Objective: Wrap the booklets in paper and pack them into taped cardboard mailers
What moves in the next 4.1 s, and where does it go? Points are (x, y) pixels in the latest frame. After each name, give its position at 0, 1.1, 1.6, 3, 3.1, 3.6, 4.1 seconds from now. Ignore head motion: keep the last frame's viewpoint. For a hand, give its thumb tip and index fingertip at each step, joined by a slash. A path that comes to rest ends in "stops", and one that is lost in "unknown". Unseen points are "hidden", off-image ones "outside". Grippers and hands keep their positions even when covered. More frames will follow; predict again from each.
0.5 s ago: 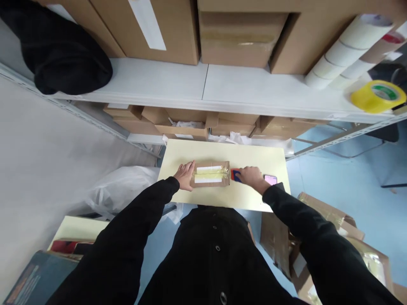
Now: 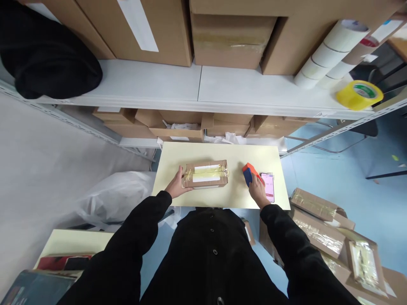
small taped cardboard mailer with white label: (205, 174) (206, 174) (206, 175) (208, 175) (213, 174) (220, 175) (220, 175)
blue and orange tape dispenser: (251, 175) (248, 181) (248, 181) (252, 176) (250, 175) (255, 180) (252, 184)
left hand: (192, 189)/(182, 166) (191, 187)/(189, 179) (190, 180)/(188, 176) (206, 166)/(203, 160) (219, 165)/(217, 160) (246, 171)/(240, 171) (229, 169)/(227, 166)
right hand: (252, 183)/(251, 173) (223, 185)/(224, 172) (224, 179)/(226, 171) (248, 187)/(247, 179) (251, 186)/(250, 178) (257, 190)/(253, 185) (250, 186)/(246, 188)

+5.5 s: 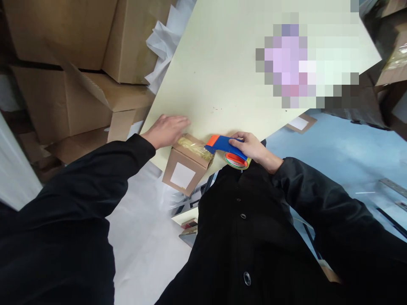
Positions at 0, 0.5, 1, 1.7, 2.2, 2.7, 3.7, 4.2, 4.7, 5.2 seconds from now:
small taped cardboard mailer with white label: (187, 166) (186, 169) (184, 164) (185, 155) (186, 159) (178, 158) (179, 173) (179, 172) (180, 157) (177, 163)
blue and orange tape dispenser: (229, 150) (226, 151) (213, 130) (217, 124) (224, 120) (224, 125) (224, 133) (263, 147) (197, 119) (203, 114)
left hand: (184, 136)/(194, 123) (184, 163)/(190, 144) (178, 149)/(179, 134) (166, 148)/(161, 137) (180, 167)/(191, 136) (183, 169)/(169, 133) (198, 171)/(190, 134) (198, 170)/(184, 135) (180, 148)/(157, 142) (184, 169)/(192, 141)
right hand: (228, 142)/(229, 144) (225, 138)/(227, 142) (215, 111)/(219, 118) (215, 108)/(218, 114) (219, 105)/(224, 111) unknown

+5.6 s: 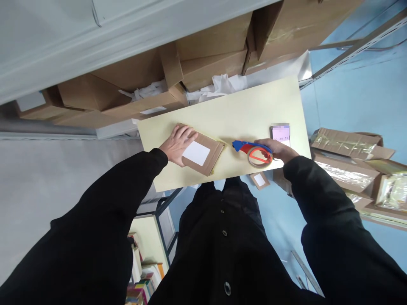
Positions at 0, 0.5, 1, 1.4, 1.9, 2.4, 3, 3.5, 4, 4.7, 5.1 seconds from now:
small taped cardboard mailer with white label: (198, 151) (180, 138) (184, 138) (183, 140) (189, 150) (189, 152) (193, 156) (194, 155) (194, 156) (201, 159) (205, 160)
blue and orange tape dispenser: (254, 152) (249, 171) (216, 179) (237, 160) (247, 141) outside outside outside stops
left hand: (186, 163)/(197, 135) (187, 158)/(168, 127) (193, 156)/(168, 130) (187, 149)/(168, 130) (184, 163)/(172, 149) (185, 166)/(171, 149) (191, 170)/(176, 153) (201, 171)/(187, 149) (193, 160)/(180, 143) (191, 147)/(188, 143) (192, 154)/(194, 144)
right hand: (254, 143)/(255, 148) (249, 160)/(247, 165) (206, 166)/(209, 169) (240, 156)/(235, 153) (247, 158)/(246, 138) (286, 56)/outside outside (196, 126)/(200, 112) (209, 171)/(216, 153) (215, 169)/(218, 163) (223, 164)/(223, 161)

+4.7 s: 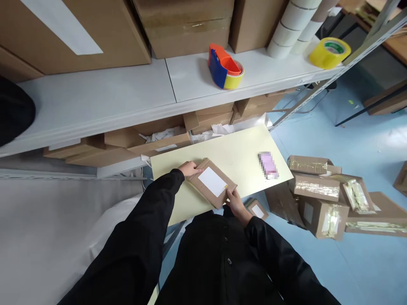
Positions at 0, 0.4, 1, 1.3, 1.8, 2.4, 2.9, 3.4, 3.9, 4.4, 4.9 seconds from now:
small taped cardboard mailer with white label: (212, 182) (216, 181) (214, 180) (236, 175) (330, 186) (362, 181) stops
right hand: (226, 188)/(226, 185) (232, 182)/(230, 181) (232, 196)/(234, 184) (270, 199)/(271, 186) outside/(402, 211) (346, 196)/(349, 189) (259, 183)/(252, 179) (194, 267)/(187, 261) outside outside outside

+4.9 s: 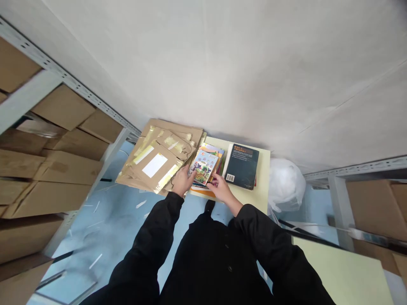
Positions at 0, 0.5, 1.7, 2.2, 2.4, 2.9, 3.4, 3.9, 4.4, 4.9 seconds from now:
small illustrated booklet with pink back: (203, 166) (211, 173) (311, 294) outside outside outside outside outside outside outside
left hand: (195, 172)/(192, 167) (204, 184)/(200, 174) (291, 286)/(284, 275) outside outside outside outside outside outside outside
right hand: (206, 184)/(210, 173) (214, 185)/(219, 177) outside outside outside outside outside outside outside outside

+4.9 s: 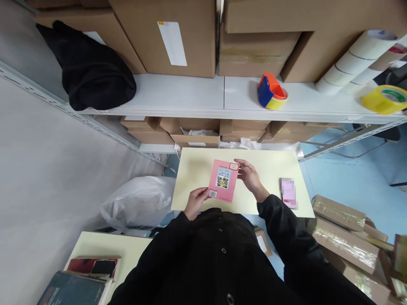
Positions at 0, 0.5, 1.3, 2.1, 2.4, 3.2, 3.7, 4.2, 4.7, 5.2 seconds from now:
blue and orange tape dispenser: (272, 91) (272, 91) (272, 91) (272, 91) (272, 91) (272, 91) (272, 91) (272, 91) (269, 93) (283, 138)
small illustrated booklet with pink back: (223, 180) (220, 180) (214, 180) (207, 181) (193, 173) (184, 153) (184, 154) (183, 154) (198, 154) (223, 154)
left hand: (211, 190)/(212, 190) (218, 196)/(219, 198) (205, 191)/(204, 188) (202, 197)/(201, 191) (192, 189)/(191, 185) (186, 167)/(186, 166) (188, 170)/(185, 166) (192, 168)/(189, 162) (265, 111)/(263, 102) (286, 154)/(280, 139)
right hand: (239, 165)/(235, 162) (225, 171)/(222, 159) (231, 164)/(228, 162) (224, 166)/(223, 166) (205, 168)/(207, 163) (199, 155)/(198, 152) (200, 158)/(200, 153) (198, 156)/(197, 149) (281, 109)/(281, 91) (297, 159)/(292, 157)

